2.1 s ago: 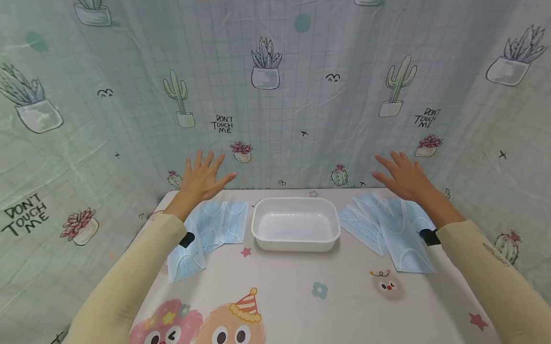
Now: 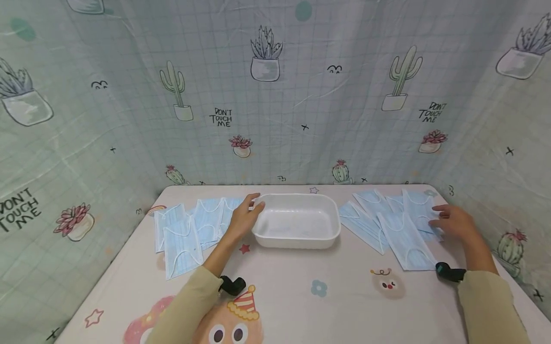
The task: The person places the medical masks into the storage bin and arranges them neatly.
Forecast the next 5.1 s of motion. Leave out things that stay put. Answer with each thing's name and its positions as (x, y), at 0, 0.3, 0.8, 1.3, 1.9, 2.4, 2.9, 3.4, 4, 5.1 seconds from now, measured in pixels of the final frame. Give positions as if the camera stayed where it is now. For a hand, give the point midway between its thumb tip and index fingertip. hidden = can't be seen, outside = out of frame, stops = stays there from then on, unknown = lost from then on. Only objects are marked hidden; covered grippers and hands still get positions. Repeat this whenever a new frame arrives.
light blue medical mask: (421, 212) (422, 212) (426, 212) (428, 211) (438, 207) (432, 196) (420, 192) (403, 188) (380, 186) (319, 198)
right hand: (434, 218) (435, 222) (438, 220) (439, 214) (443, 201) (441, 187) (427, 182) (410, 178) (387, 177) (317, 188)

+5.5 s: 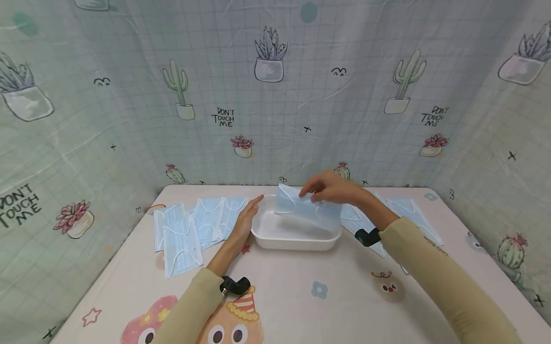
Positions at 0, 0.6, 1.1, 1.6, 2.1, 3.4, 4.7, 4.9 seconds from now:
light blue medical mask: (308, 207) (295, 221) (295, 221) (295, 222) (295, 223) stops
right hand: (304, 199) (291, 212) (291, 213) (294, 213) (293, 215) (289, 212) (357, 197) (376, 197)

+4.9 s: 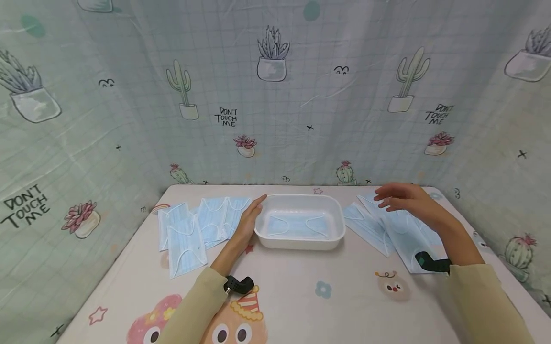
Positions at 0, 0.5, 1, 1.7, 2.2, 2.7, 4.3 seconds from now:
light blue medical mask: (418, 219) (418, 219) (418, 219) (418, 219) (418, 219) (419, 219) (430, 220)
right hand: (379, 197) (407, 200) (422, 204) (436, 218) (436, 224) (437, 227) (442, 224)

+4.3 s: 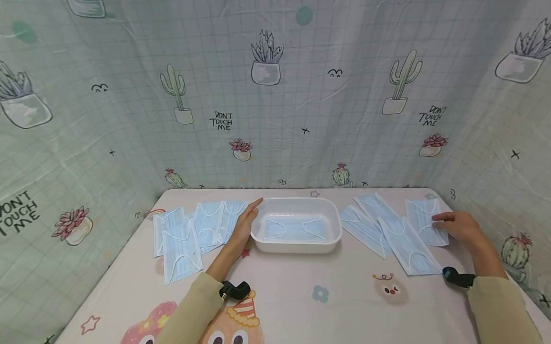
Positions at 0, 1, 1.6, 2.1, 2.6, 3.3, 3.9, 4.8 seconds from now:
light blue medical mask: (426, 222) (430, 217) (435, 205) (437, 195) (422, 192) (408, 190) (402, 187) (361, 185)
right hand: (438, 225) (440, 218) (447, 204) (449, 193) (431, 189) (417, 186) (412, 183) (368, 181)

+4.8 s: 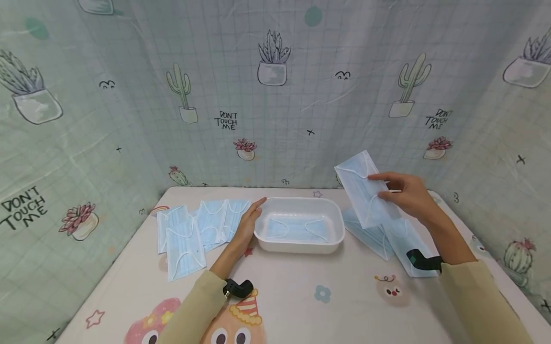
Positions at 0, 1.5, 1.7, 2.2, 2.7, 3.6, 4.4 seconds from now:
light blue medical mask: (366, 189) (313, 194) (307, 201) (301, 215) (298, 223) (298, 228) (298, 228)
right hand: (374, 186) (313, 186) (307, 192) (301, 206) (297, 215) stops

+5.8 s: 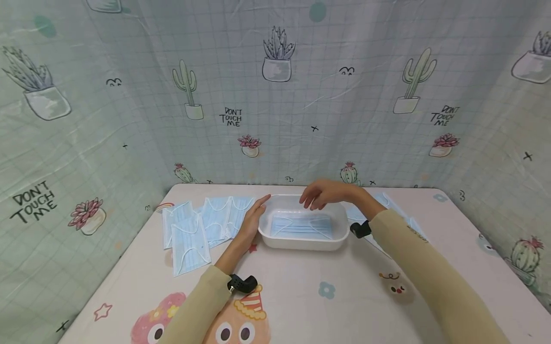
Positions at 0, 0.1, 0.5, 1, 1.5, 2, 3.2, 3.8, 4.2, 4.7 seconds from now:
right hand: (305, 206) (307, 204) (326, 198) (370, 199) (405, 208) (421, 218) (421, 230) (422, 230) (420, 228) (419, 226)

